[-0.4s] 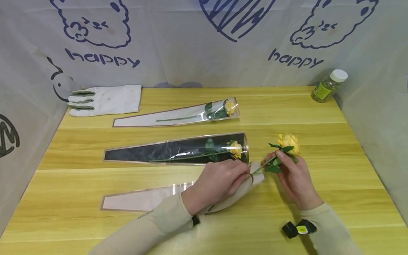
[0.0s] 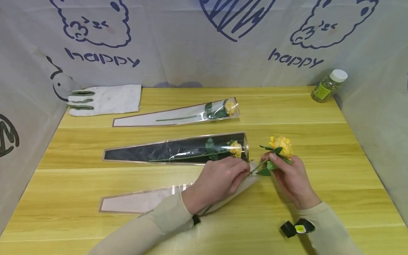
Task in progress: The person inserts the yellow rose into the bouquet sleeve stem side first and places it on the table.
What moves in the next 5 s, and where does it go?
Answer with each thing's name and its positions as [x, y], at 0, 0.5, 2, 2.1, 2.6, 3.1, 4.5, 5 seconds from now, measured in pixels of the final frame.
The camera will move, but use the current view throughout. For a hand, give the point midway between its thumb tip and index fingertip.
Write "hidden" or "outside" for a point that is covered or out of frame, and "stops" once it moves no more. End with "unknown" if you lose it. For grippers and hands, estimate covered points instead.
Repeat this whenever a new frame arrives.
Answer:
yellow rose with green stem: [265, 161] [268, 158] [263, 162] [261, 161] [255, 158] [247, 165] [234, 183] [231, 187]
pale pink bouquet sleeve: [180, 192] [181, 202] [183, 186] [182, 186] [179, 189] [179, 186] [182, 191] [182, 191]
left hand: [245, 170] [245, 171] [247, 166] [246, 166] [243, 163] [244, 162] [251, 168] [250, 168]
right hand: [264, 153] [269, 149] [265, 155] [264, 155] [274, 145] [261, 154] [256, 162] [253, 166]

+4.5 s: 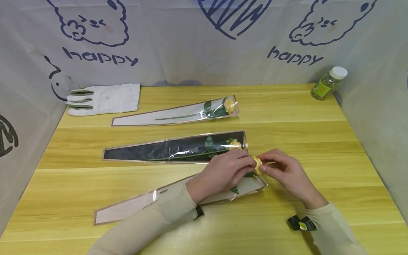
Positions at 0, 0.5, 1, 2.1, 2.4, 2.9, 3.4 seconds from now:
yellow rose with green stem: [233, 182] [231, 185] [225, 188] [223, 187] [219, 188] [220, 188] hidden
left hand: [250, 167] [249, 166] [247, 167] [234, 177] [217, 185] [199, 188] unknown
right hand: [255, 160] [253, 165] [251, 169] [251, 179] [253, 180] [257, 182] unknown

